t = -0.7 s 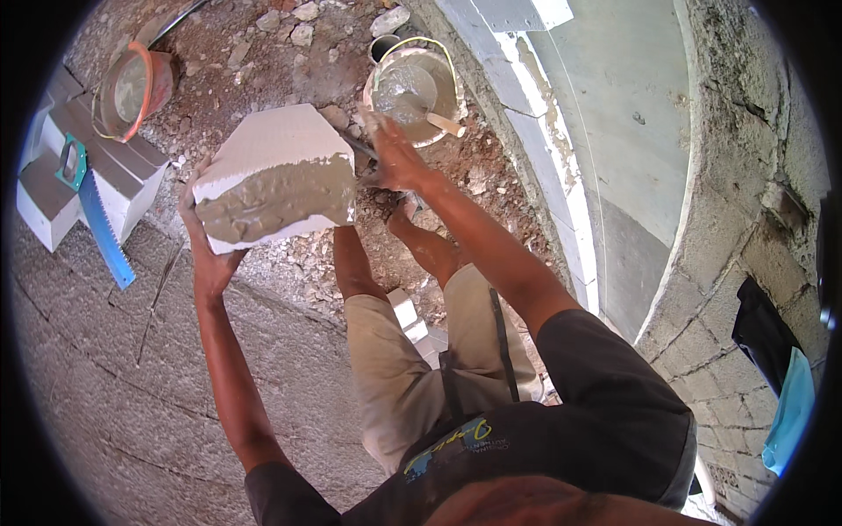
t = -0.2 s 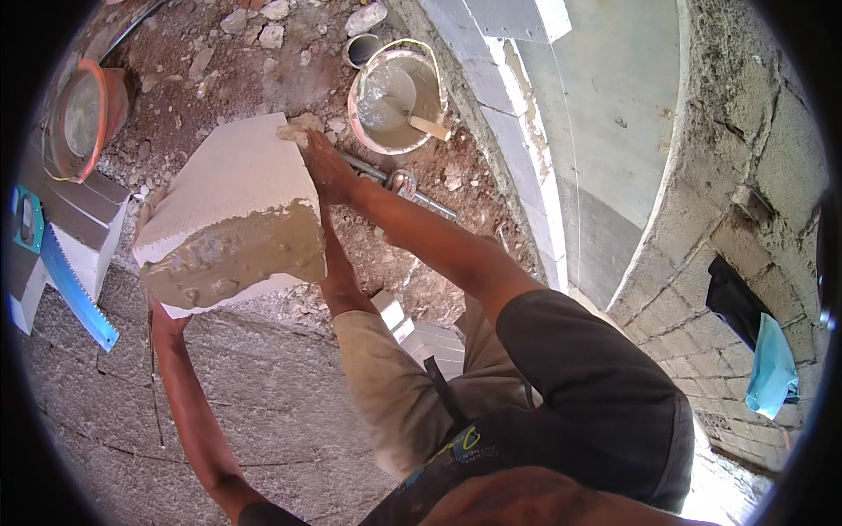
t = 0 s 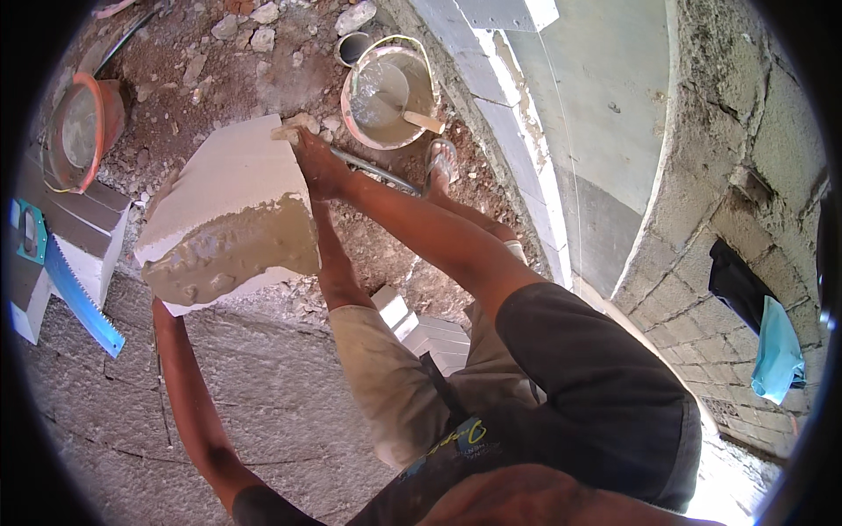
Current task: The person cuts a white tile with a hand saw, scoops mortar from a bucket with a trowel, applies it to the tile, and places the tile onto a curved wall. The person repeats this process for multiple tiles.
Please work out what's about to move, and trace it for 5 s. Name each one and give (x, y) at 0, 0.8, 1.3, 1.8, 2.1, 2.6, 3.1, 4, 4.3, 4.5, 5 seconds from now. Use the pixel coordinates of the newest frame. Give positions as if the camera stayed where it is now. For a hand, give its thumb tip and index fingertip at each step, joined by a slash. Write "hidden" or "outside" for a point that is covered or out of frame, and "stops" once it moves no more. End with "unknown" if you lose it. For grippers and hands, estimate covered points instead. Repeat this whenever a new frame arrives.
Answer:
white block with mortar on one end: (232, 214) (420, 182) (591, 127) (571, 124) (554, 101) (538, 86) (541, 74) (550, 94) (559, 131) stops
left hand: (184, 270)/(155, 244) (257, 217)/(218, 168) (507, 80)/(491, 64) (515, 93)/(502, 88) (557, 87)/(505, 74) (551, 76)/(501, 59) (538, 28)/(502, 13) (533, 27)/(505, 16) (506, 16)/(485, 2) (504, 11)/(481, 1) (508, 14)/(469, 6)
right hand: (287, 188)/(277, 139) (541, 254)/(553, 149) (624, 206)/(656, 167) (595, 188)/(614, 155) (564, 159)/(584, 126) (546, 142)/(567, 110) (542, 130)/(565, 100) (546, 128)/(570, 97) (560, 171)/(581, 142) (548, 169)/(572, 145) (549, 168)/(573, 142)

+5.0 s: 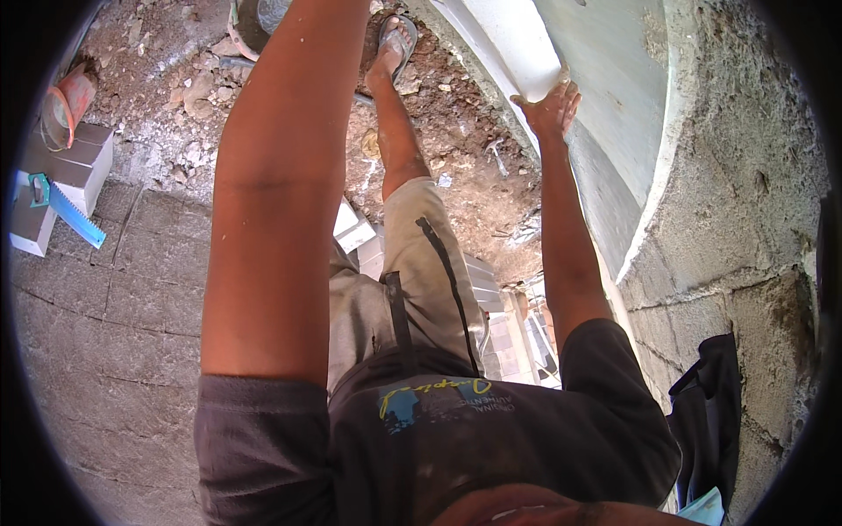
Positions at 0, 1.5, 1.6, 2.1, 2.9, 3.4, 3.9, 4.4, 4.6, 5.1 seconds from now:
white block with mortar on one end: (513, 39) (522, 84) (517, 83) (519, 46) stops
metal claw hammer: (497, 156) (497, 156) (497, 156) (497, 156) (502, 167) (490, 169) (491, 153) (546, 107) (526, 88) (553, 104)
right hand: (517, 94)/(566, 66) (538, 91)/(570, 88) (540, 99)/(568, 94) (492, 156)/(501, 156) (486, 135)/(500, 140) (475, 139)/(480, 136) (485, 135)/(488, 130) (534, 98)/(535, 81) (522, 79)/(538, 69) (543, 84)/(541, 74)

